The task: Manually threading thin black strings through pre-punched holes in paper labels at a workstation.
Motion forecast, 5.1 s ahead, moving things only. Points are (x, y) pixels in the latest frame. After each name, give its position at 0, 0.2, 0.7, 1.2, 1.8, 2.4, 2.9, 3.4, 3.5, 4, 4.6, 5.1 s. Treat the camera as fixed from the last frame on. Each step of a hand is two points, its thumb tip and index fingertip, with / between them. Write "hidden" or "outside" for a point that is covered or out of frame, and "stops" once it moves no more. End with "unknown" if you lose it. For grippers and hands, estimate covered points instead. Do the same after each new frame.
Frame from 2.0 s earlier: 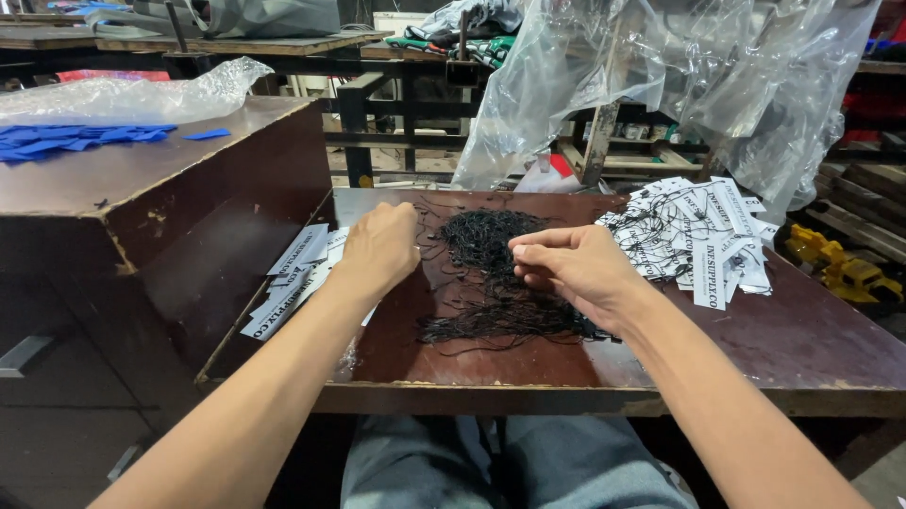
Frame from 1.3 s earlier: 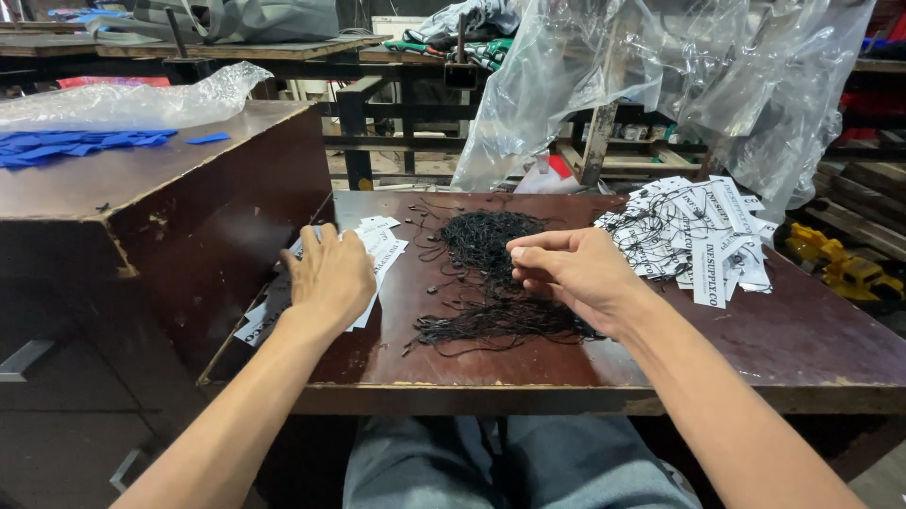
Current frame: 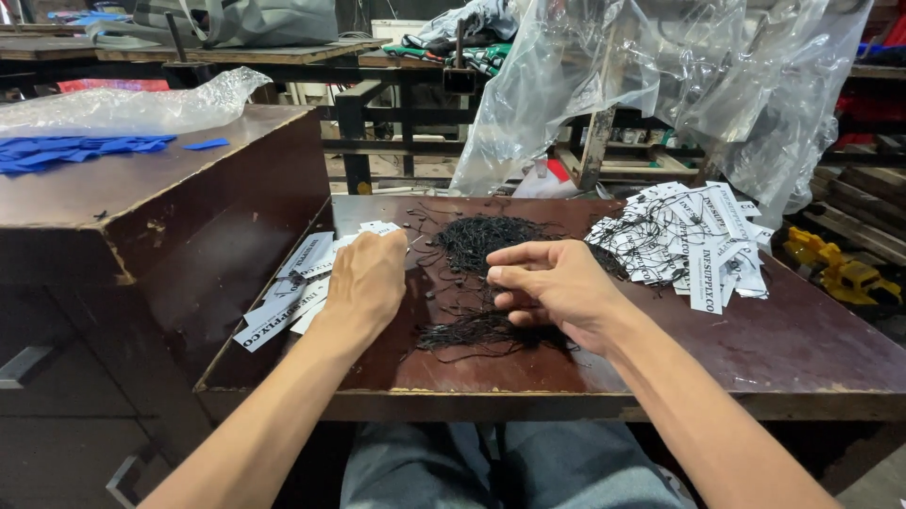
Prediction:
white printed paper label: hidden hidden (453, 261) (473, 270) (475, 276) (484, 278) (473, 272) (461, 253) (459, 250) (465, 247) (498, 242) (525, 241)
thin black string: hidden hidden (482, 279) (489, 272) (489, 266) (494, 268) (482, 259) (457, 246) (452, 243) (428, 231) (422, 225) (421, 222)
left hand: (391, 272)/(397, 264) (405, 276)/(421, 258) (439, 279)/(460, 251) (464, 291)/(487, 254) (471, 289)/(493, 263) (485, 272)/(495, 269) (471, 261)/(482, 263) (448, 241)/(448, 229) (448, 235)/(449, 225) (425, 244)/(428, 233) (379, 231)/(385, 229) (352, 234)/(355, 226)
right hand: (490, 275)/(489, 262) (490, 279)/(494, 268) (490, 280)/(492, 268) (488, 281)/(495, 266) (488, 278)/(497, 264) (488, 280)/(496, 266) (484, 272)/(488, 261) (448, 302)/(457, 306) (441, 305)/(453, 311) (488, 261)/(482, 247) (529, 251)/(521, 237) (551, 250)/(545, 236)

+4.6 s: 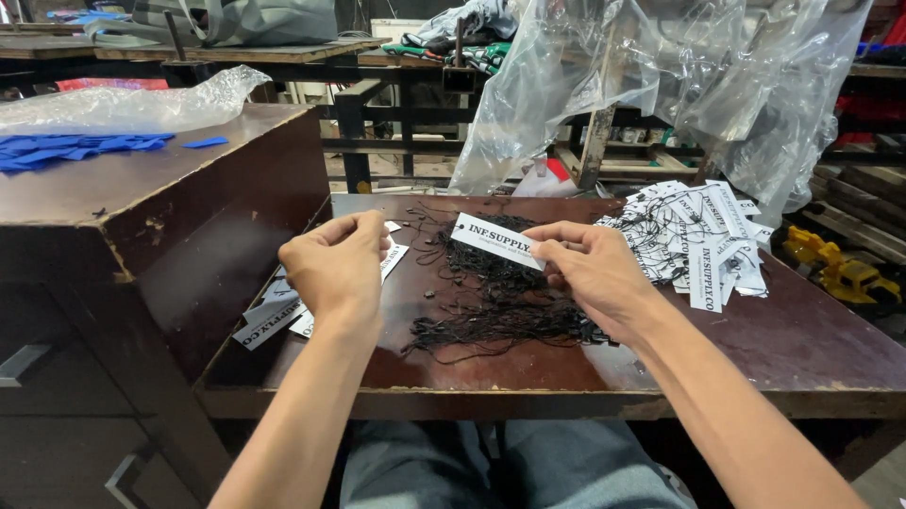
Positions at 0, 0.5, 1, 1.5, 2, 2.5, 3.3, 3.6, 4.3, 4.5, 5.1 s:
white printed paper label: (498, 240) (525, 239) (607, 204) (737, 250) (714, 269) (713, 273) (710, 282) stops
thin black string: hidden hidden hidden hidden hidden hidden hidden hidden (487, 248) (478, 245) (430, 226)
left hand: (379, 229)/(385, 227) (352, 232)/(355, 224) (431, 255)/(435, 256) (407, 267)/(414, 274) (384, 255)/(396, 268) (345, 265)/(355, 267) (390, 278)/(395, 273) (400, 273)/(406, 267) (470, 252)/(480, 242) (454, 243)/(460, 236) (406, 224)/(400, 214)
right hand: (529, 249)/(521, 235) (551, 248)/(546, 234) (631, 221)/(631, 215) (738, 232)/(753, 236) (734, 246)/(755, 274) (635, 272)/(637, 267) (502, 255)/(502, 256) (502, 247)/(503, 246) (497, 244)/(495, 244) (506, 254)/(505, 253) (524, 268)/(518, 265)

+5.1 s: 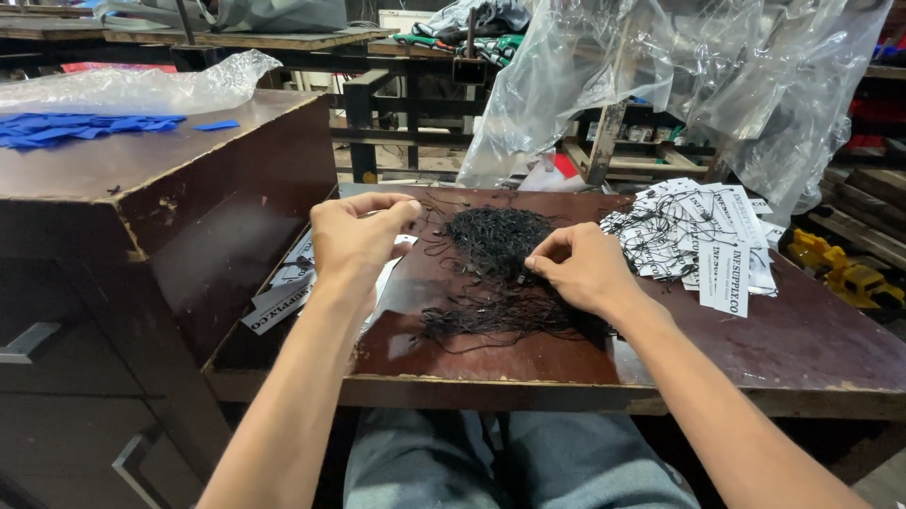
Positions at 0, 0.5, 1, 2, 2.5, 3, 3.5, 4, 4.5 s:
white printed paper label: hidden hidden hidden hidden hidden hidden hidden (421, 230) (476, 242)
thin black string: (442, 215) (407, 209) (375, 214) (427, 253) (461, 250) (505, 226) (503, 246) (496, 251) (494, 245)
left hand: (418, 212)/(412, 202) (375, 208)/(374, 199) (347, 213)/(342, 206) (415, 267)/(427, 262) (411, 290)/(423, 290) (363, 241)/(364, 226) (362, 248)/(357, 222) (430, 234)/(404, 221) (481, 251)/(461, 232)
right hand: (534, 260)/(528, 257) (548, 263)/(545, 259) (557, 259)/(551, 253) (431, 228)/(428, 243) (513, 189)/(505, 197) (512, 197)/(512, 201) (508, 232)/(506, 230) (500, 237)/(505, 229) (494, 243)/(497, 234)

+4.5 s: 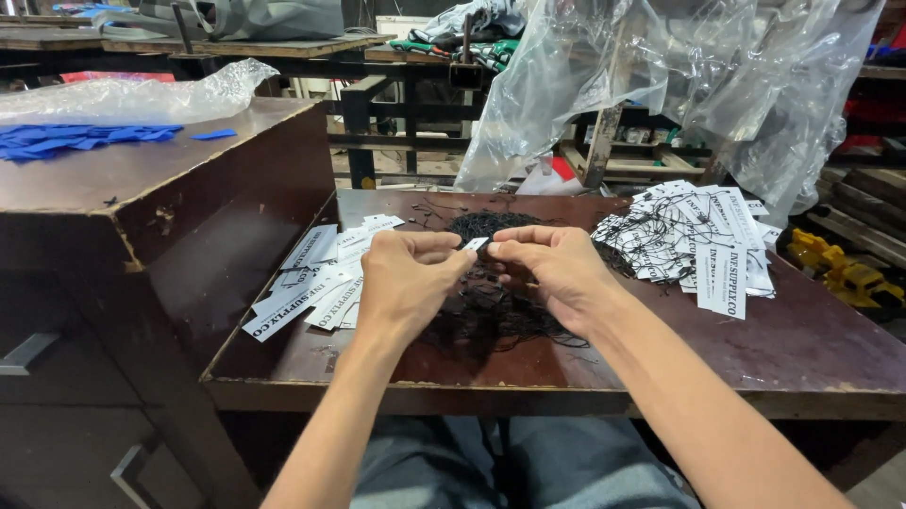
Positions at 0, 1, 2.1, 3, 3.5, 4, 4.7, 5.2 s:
white printed paper label: (471, 247) (481, 249) (461, 298) (479, 292) (477, 270) (464, 225) (528, 220) (564, 220)
thin black string: (490, 250) (487, 251) (482, 249) (485, 247) (463, 227) (424, 207) (445, 205) (473, 204)
left hand: (476, 257)/(457, 238) (483, 260)/(472, 242) (478, 253)/(484, 235) (476, 256)/(483, 245) (456, 231)/(461, 222) (421, 213)/(420, 199) (398, 215)/(396, 201) (418, 223)/(417, 209)
right hand: (489, 249)/(493, 239) (485, 257)/(491, 246) (485, 251)/(486, 242) (492, 252)/(489, 243) (479, 255)/(487, 240) (463, 270)/(475, 235) (531, 258)/(546, 231) (562, 259)/(576, 235)

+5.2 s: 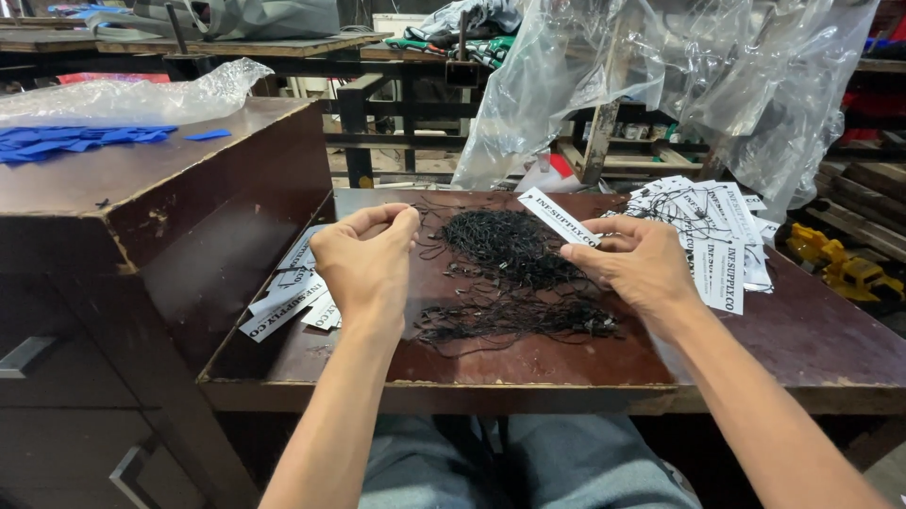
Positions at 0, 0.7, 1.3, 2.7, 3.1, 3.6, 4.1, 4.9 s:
white printed paper label: (558, 218) (598, 210) (732, 275) (734, 283) stops
thin black string: hidden hidden hidden hidden hidden (492, 231) (477, 248) (434, 219)
left hand: (413, 222)/(412, 207) (432, 240)/(432, 228) (375, 251)/(386, 252) (409, 253)/(418, 259) (478, 229)/(485, 234) (491, 217)/(498, 240) (460, 231)/(461, 230) (409, 211)/(411, 202)
right hand: (558, 256)/(572, 232) (599, 243)/(617, 222) (719, 233)/(760, 235) (507, 252)/(508, 250) (518, 213)/(515, 215) (491, 236)/(488, 237) (499, 261)/(495, 252) (524, 255)/(525, 234)

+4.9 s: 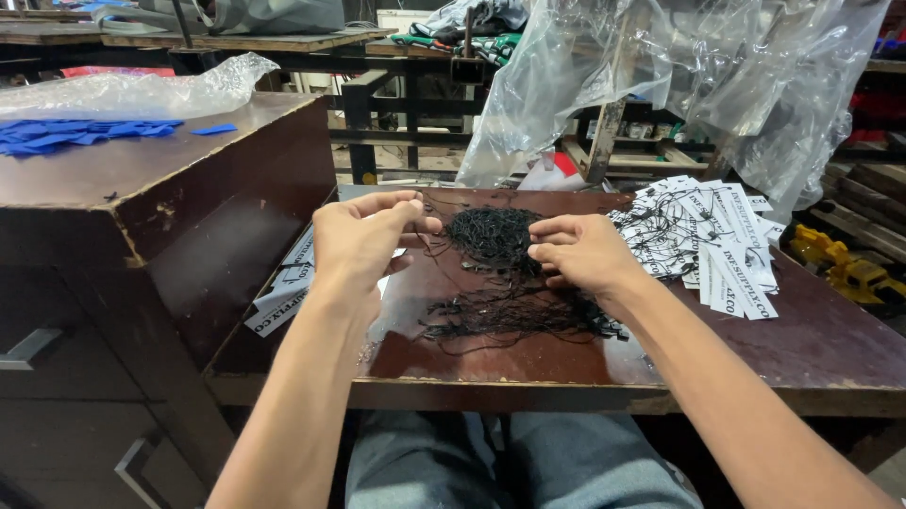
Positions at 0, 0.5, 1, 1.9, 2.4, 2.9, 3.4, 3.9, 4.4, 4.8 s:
white printed paper label: (279, 308) (279, 308) (279, 308) (279, 308) (279, 308) (294, 293) (304, 284) (310, 277) (327, 266) (403, 252)
thin black string: (442, 216) (409, 189) (415, 243) (437, 255) (462, 254) (505, 242) (498, 246) (490, 249) (470, 256) (449, 261)
left hand: (417, 208)/(419, 198) (373, 193)/(374, 179) (412, 195)/(414, 191) (414, 270)/(405, 254) (409, 296)/(402, 283) (335, 283)/(329, 258) (313, 295)/(309, 269) (299, 281)/(319, 278) (306, 271)/(324, 255) (392, 261)/(405, 245)
right hand: (530, 253)/(531, 232) (535, 241)/(535, 234) (420, 241)/(393, 274) (461, 229)/(454, 231) (506, 200)/(502, 206) (516, 209)/(512, 212) (503, 223)/(499, 230) (490, 232)/(488, 239) (466, 244)/(465, 248) (447, 256)/(442, 258)

